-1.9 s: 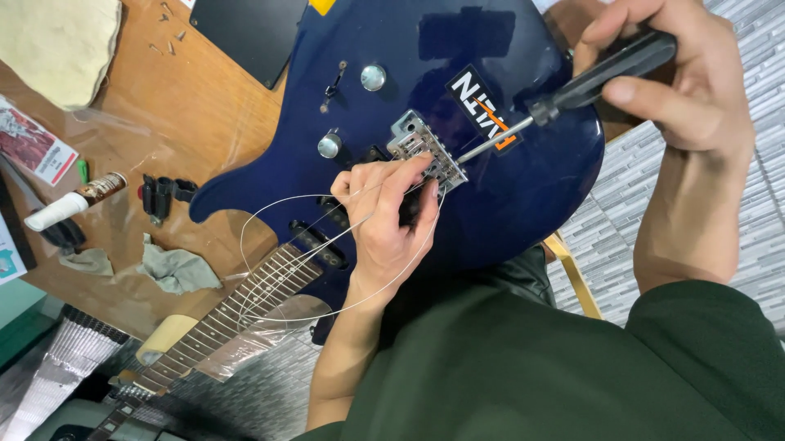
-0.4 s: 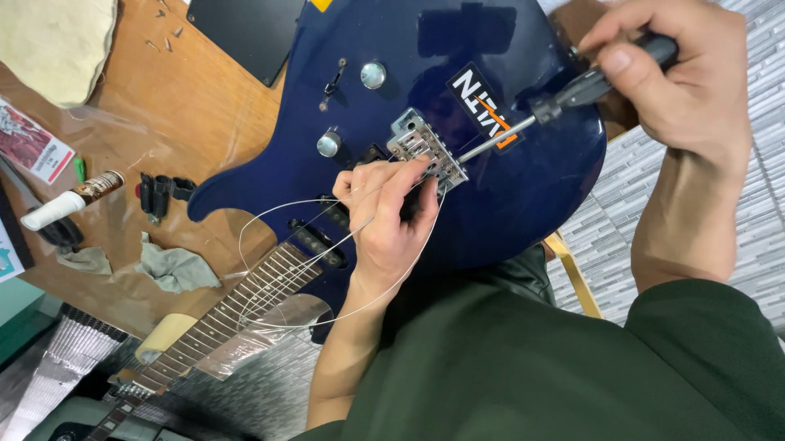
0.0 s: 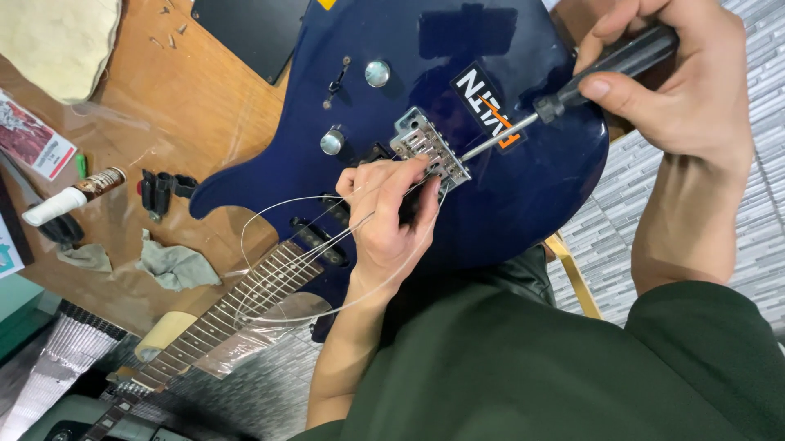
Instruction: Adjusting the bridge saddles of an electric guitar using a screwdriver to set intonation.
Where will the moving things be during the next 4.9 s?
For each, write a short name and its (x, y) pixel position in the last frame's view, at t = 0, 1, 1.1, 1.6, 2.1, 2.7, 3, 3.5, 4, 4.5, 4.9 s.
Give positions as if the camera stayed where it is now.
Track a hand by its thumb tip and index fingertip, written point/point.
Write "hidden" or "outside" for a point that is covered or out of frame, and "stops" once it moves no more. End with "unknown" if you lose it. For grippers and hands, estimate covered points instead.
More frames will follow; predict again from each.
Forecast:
black-handled screwdriver: (570, 97) (568, 93) (568, 93) (568, 93) (567, 91) (566, 91) (565, 92) (565, 92) (566, 92) (562, 75) (565, 81)
left hand: (431, 172)/(425, 163) (418, 170)/(419, 168) stops
right hand: (585, 74)/(601, 36) (589, 30)/(608, 50) (591, 31)/(612, 48) (588, 31)/(611, 48) (588, 28)/(610, 46) (603, 46)/(602, 37) (597, 35)/(587, 39) (595, 77)/(604, 26) (630, 26)/(586, 50) (589, 78)/(588, 4) (615, 10)/(584, 34)

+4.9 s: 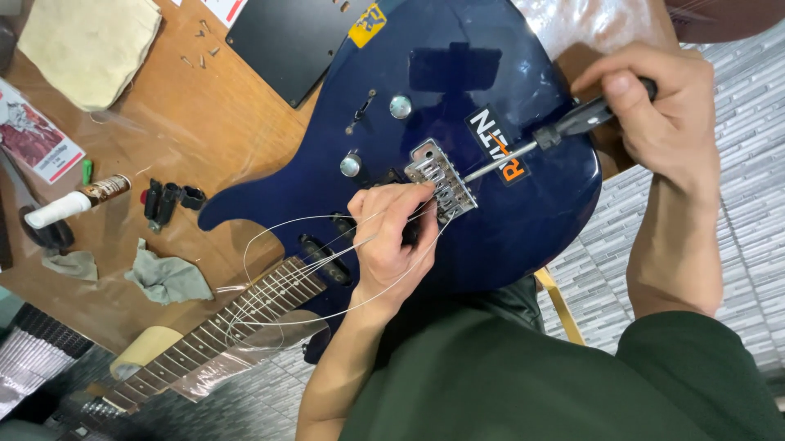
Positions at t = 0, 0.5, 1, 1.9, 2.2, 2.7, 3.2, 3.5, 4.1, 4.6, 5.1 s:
left hand: (429, 195)/(430, 190) (429, 196)/(430, 191) (429, 197)/(430, 192) (429, 198)/(430, 192) (428, 196)/(429, 192) (429, 197)/(430, 192) (430, 198)/(431, 191) (428, 199)/(430, 192) (427, 196)/(440, 196) (418, 210)/(442, 198) (415, 212)/(430, 205)
right hand: (610, 74)/(580, 89) (615, 118)/(582, 74) (594, 135)/(608, 72) (587, 110)/(608, 62) (594, 81)/(590, 70) (596, 125)/(598, 64) (613, 93)/(601, 81) (609, 77)/(590, 79) (579, 113)/(603, 60) (587, 111)/(598, 80) (590, 93)/(594, 92)

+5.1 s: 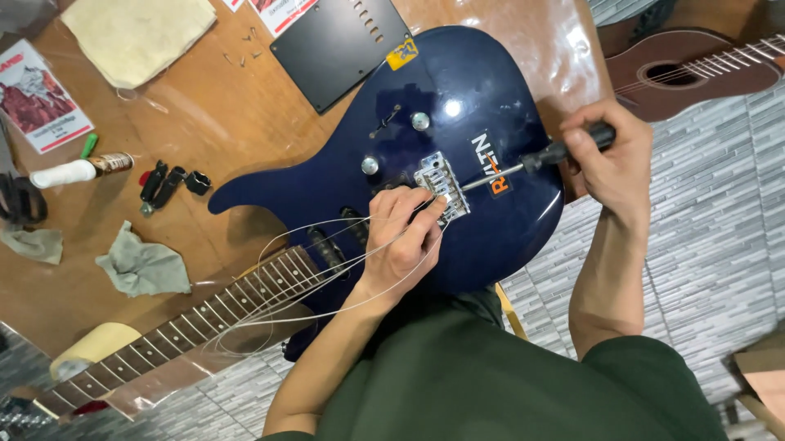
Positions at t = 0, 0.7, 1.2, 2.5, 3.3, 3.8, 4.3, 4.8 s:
right hand: (567, 127)/(568, 129) (561, 123)/(568, 131) (561, 124)/(567, 131) (587, 100)/(553, 125) (571, 102)/(557, 119) (564, 139)/(567, 105) (576, 108)/(551, 125) (555, 134)/(563, 122)

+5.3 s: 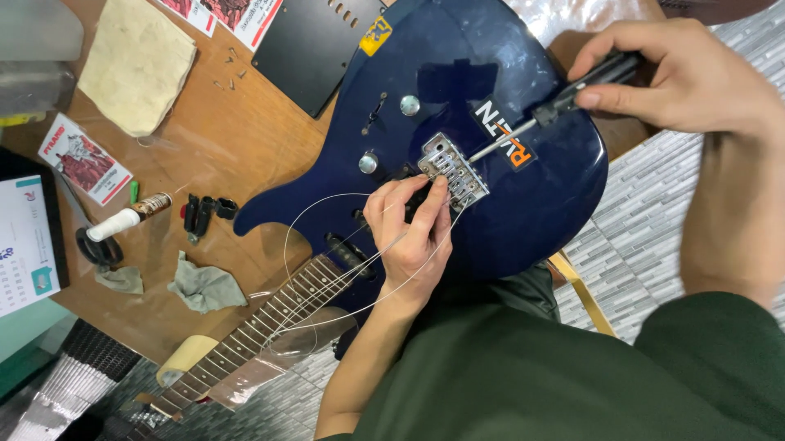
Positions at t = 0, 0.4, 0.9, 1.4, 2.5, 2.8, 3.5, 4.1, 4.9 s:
black-handled screwdriver: (557, 107) (555, 111) (550, 121) (549, 116) (541, 124) (539, 121) (532, 121) stops
right hand: (584, 107)/(581, 73) (566, 121)/(573, 96) (586, 87)/(583, 95) (558, 119)/(548, 67) (564, 70)/(567, 103) (573, 78)/(556, 92) (558, 103)/(529, 86) (567, 88)/(527, 90) (564, 106)/(527, 87)

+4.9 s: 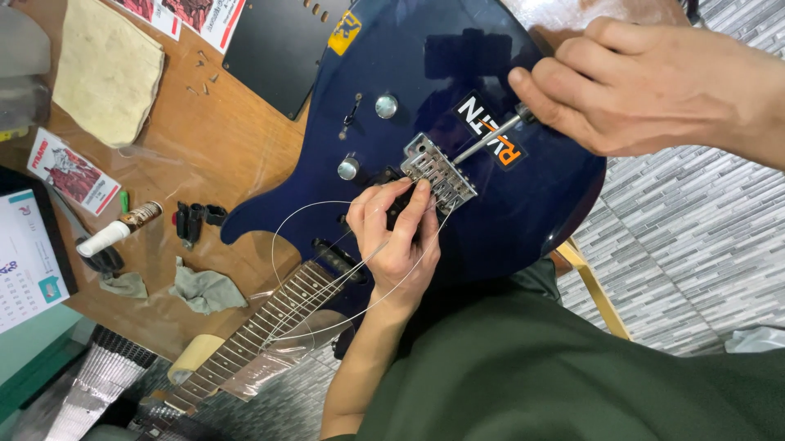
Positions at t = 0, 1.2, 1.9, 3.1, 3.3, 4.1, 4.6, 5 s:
black-handled screwdriver: (525, 113) (525, 118) (523, 112) (533, 123) (535, 122) (543, 118) (543, 112) (532, 113)
left hand: (423, 190)/(424, 184) (425, 191)/(424, 184) (425, 192)/(423, 186) (427, 192)/(440, 187) (425, 192)/(440, 187) (422, 193)/(438, 187) (429, 190)/(437, 186) (426, 195)/(432, 189)
right hand: (558, 93)/(516, 74) (556, 77)/(549, 93) (544, 87)/(531, 82) (555, 97)/(536, 94) (555, 91)/(538, 94) (566, 86)/(548, 89) (571, 79)/(544, 81) (557, 79)/(538, 85)

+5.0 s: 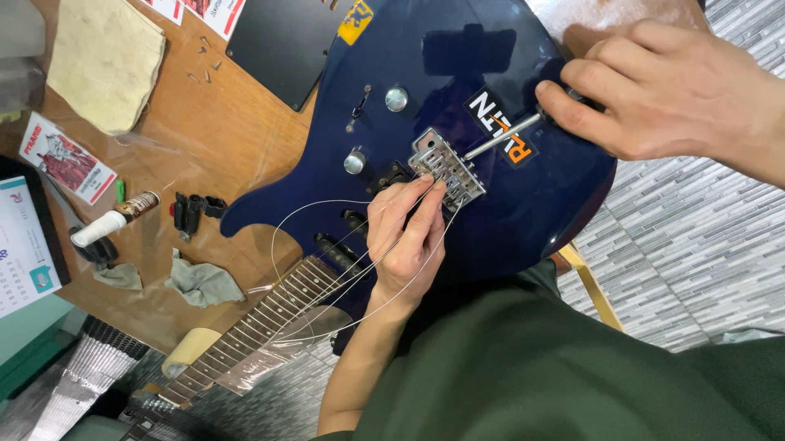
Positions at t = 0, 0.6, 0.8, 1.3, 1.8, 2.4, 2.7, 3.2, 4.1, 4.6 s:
black-handled screwdriver: (543, 113) (544, 107) (544, 112) (542, 108) (543, 107) (544, 107) (550, 106) (539, 96) (540, 105) (539, 103)
right hand: (570, 79)/(550, 85) (568, 70)/(550, 79) (562, 78)/(549, 84) (568, 56)/(550, 79) (572, 48)/(547, 77) (570, 61)/(549, 79) (576, 59)/(556, 79) (563, 65)/(549, 71) (563, 71)/(546, 77) (552, 83)/(547, 74)

